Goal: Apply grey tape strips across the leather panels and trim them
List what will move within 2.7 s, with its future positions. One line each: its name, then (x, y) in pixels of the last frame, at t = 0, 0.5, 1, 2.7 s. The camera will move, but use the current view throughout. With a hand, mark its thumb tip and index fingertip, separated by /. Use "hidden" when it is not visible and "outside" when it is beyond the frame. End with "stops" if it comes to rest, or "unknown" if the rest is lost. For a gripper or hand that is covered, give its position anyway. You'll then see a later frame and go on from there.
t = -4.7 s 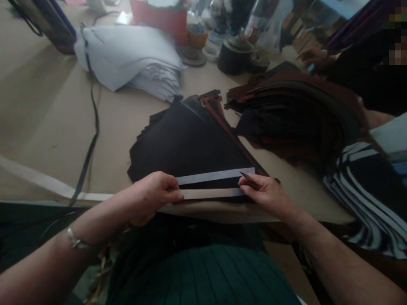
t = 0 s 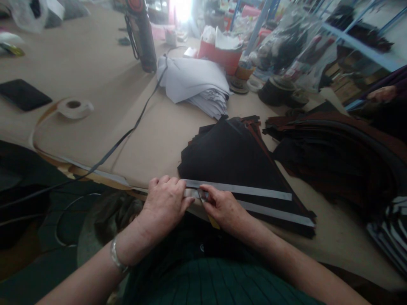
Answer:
grey tape with paper backing: (191, 194) (191, 194) (191, 189) (209, 184)
left hand: (189, 195)/(183, 194) (187, 191)/(185, 197) (187, 193)/(183, 205) (208, 186)/(200, 194)
right hand: (205, 202)/(195, 191) (205, 202)/(195, 192) (217, 213)/(202, 193) unknown

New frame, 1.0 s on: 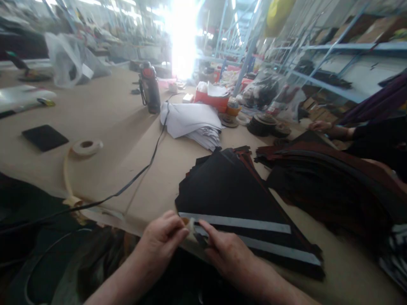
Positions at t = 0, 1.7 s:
grey tape with paper backing: (188, 224) (206, 217)
left hand: (185, 228)/(180, 242) (205, 220)/(197, 229)

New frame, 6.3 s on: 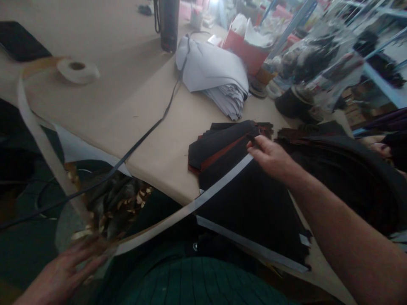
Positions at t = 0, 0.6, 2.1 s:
small cutting blade with yellow handle: (253, 141) (214, 189) (228, 195)
grey tape with paper backing: (191, 208) (199, 202) (207, 197)
left hand: (102, 251)/(109, 253) (192, 211)/(194, 215) (199, 206)/(198, 216)
right hand: (248, 151)/(248, 153) (211, 192)/(210, 199) (215, 193)/(218, 197)

